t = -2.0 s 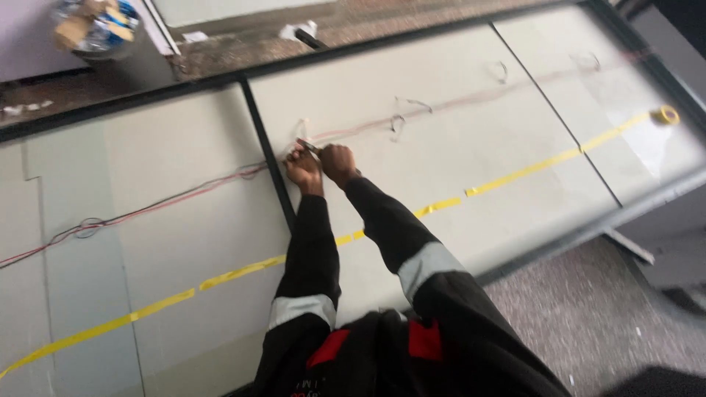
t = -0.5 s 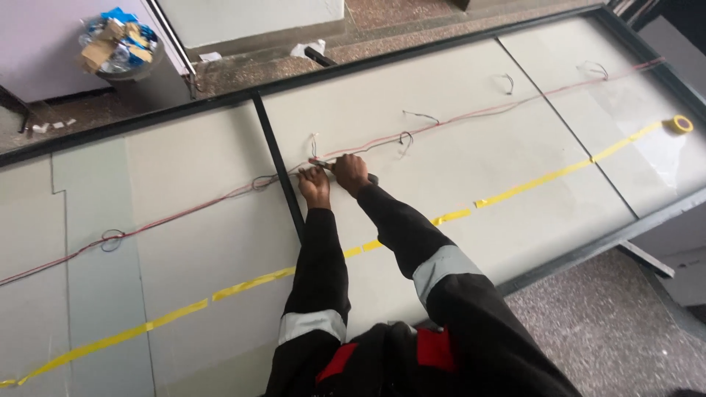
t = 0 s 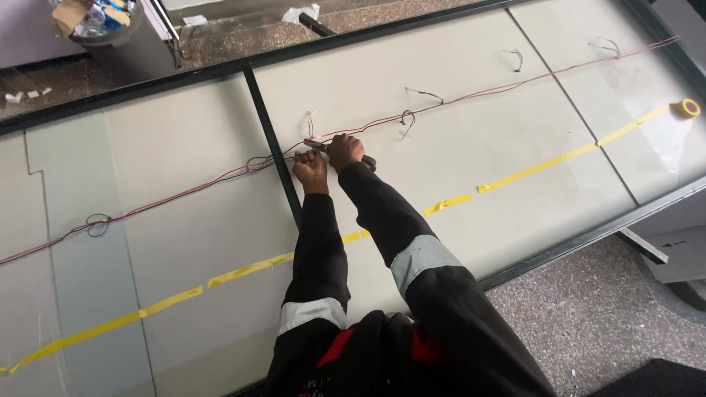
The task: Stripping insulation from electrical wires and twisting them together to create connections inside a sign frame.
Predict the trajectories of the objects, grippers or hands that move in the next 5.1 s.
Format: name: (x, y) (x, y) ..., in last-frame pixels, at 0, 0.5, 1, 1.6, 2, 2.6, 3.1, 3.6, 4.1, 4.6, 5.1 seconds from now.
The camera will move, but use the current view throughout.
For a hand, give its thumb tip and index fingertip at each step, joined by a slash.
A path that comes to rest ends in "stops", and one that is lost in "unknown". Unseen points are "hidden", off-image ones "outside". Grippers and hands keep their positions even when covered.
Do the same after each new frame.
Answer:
orange and black pliers: (327, 149) (325, 143) (364, 169) (369, 156) stops
long red and black wires: (304, 151) (303, 151) (311, 152) (302, 150) (300, 139) (295, 140) (297, 141) (300, 142) (301, 144) stops
left hand: (292, 152)/(296, 153) (299, 154)/(301, 159) (305, 151)/(304, 150) (304, 148)/(298, 150) (296, 133)/(292, 140) (292, 134)/(288, 143) (291, 132)/(292, 139) (294, 136)/(291, 139) (296, 139)/(292, 141) (302, 140)/(294, 143) (305, 144)/(297, 151)
right hand: (331, 150)/(339, 149) (328, 151)/(339, 153) (351, 170)/(366, 164) (324, 155)/(321, 152) (304, 142)/(302, 140) (295, 140)/(294, 139) (302, 145)/(301, 144) (305, 144)/(305, 143) stops

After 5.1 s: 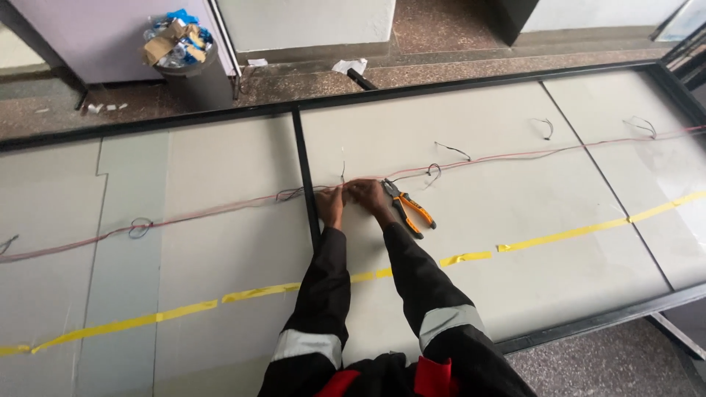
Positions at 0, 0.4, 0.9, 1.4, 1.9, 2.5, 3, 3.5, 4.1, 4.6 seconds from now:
left hand: (344, 183)/(336, 188) (343, 184)/(338, 194) (351, 176)/(349, 175) stops
right hand: (346, 183)/(346, 185) (348, 182)/(350, 181) (351, 181)/(351, 179) (348, 165)/(348, 163) (347, 172)/(347, 169) (347, 172)/(348, 167) (347, 170)/(347, 167) (351, 167)/(352, 164) (352, 183)/(354, 182) (354, 167)/(356, 169)

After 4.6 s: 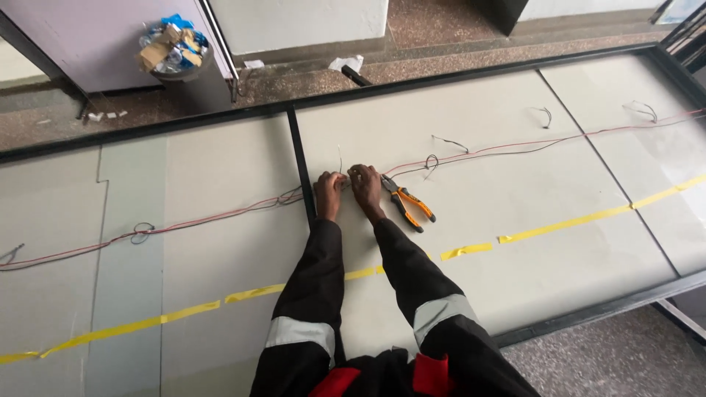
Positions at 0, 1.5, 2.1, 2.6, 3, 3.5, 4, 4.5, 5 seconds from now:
right hand: (348, 166)/(350, 168) (350, 172)/(353, 174) (348, 169)/(350, 171) (348, 182)/(351, 180) (348, 173)/(350, 175) (345, 166)/(348, 167) (345, 181)/(350, 179) (341, 180)/(348, 183) (346, 170)/(349, 172)

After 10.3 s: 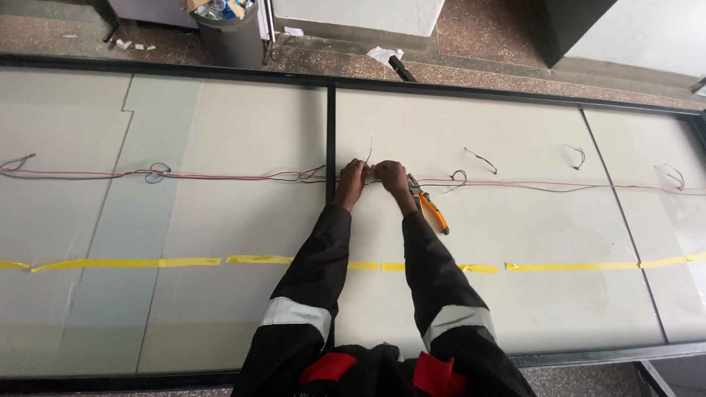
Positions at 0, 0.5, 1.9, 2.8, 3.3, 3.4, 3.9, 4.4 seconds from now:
left hand: (371, 169)/(370, 167) (372, 165)/(368, 166) (367, 168)/(368, 168) (361, 163)/(356, 161) (359, 195)/(358, 178) (353, 185)/(358, 160) (364, 169)/(365, 161) (363, 166)/(368, 158)
right hand: (376, 165)/(374, 166) (377, 167)/(376, 168) (371, 174)/(371, 169) (361, 165)/(359, 164) (368, 168)/(368, 168) (370, 172)/(368, 174) (385, 173)/(387, 176) (370, 166)/(371, 167)

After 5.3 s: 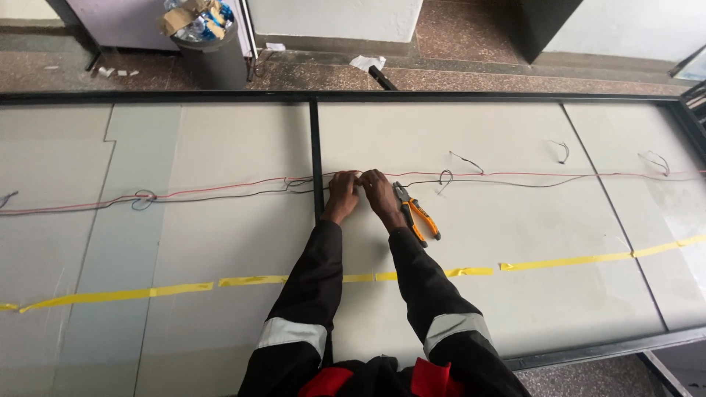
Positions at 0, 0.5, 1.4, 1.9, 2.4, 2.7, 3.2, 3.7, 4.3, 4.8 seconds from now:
left hand: (356, 186)/(361, 178) (362, 183)/(360, 175) (359, 183)/(359, 184) (363, 185)/(359, 184) (362, 183)/(362, 178) (361, 182)/(361, 182) (361, 183)/(359, 183) (351, 182)/(353, 182) (348, 191)/(351, 190) (348, 191)/(350, 187)
right hand: (359, 177)/(360, 180) (362, 175)/(362, 175) (356, 191)/(361, 188) (363, 178)/(365, 182) (370, 190)/(374, 189) (355, 191)/(360, 189) (362, 175)/(366, 179) (361, 180)/(363, 180) (354, 185)/(356, 188) (351, 185)/(353, 185)

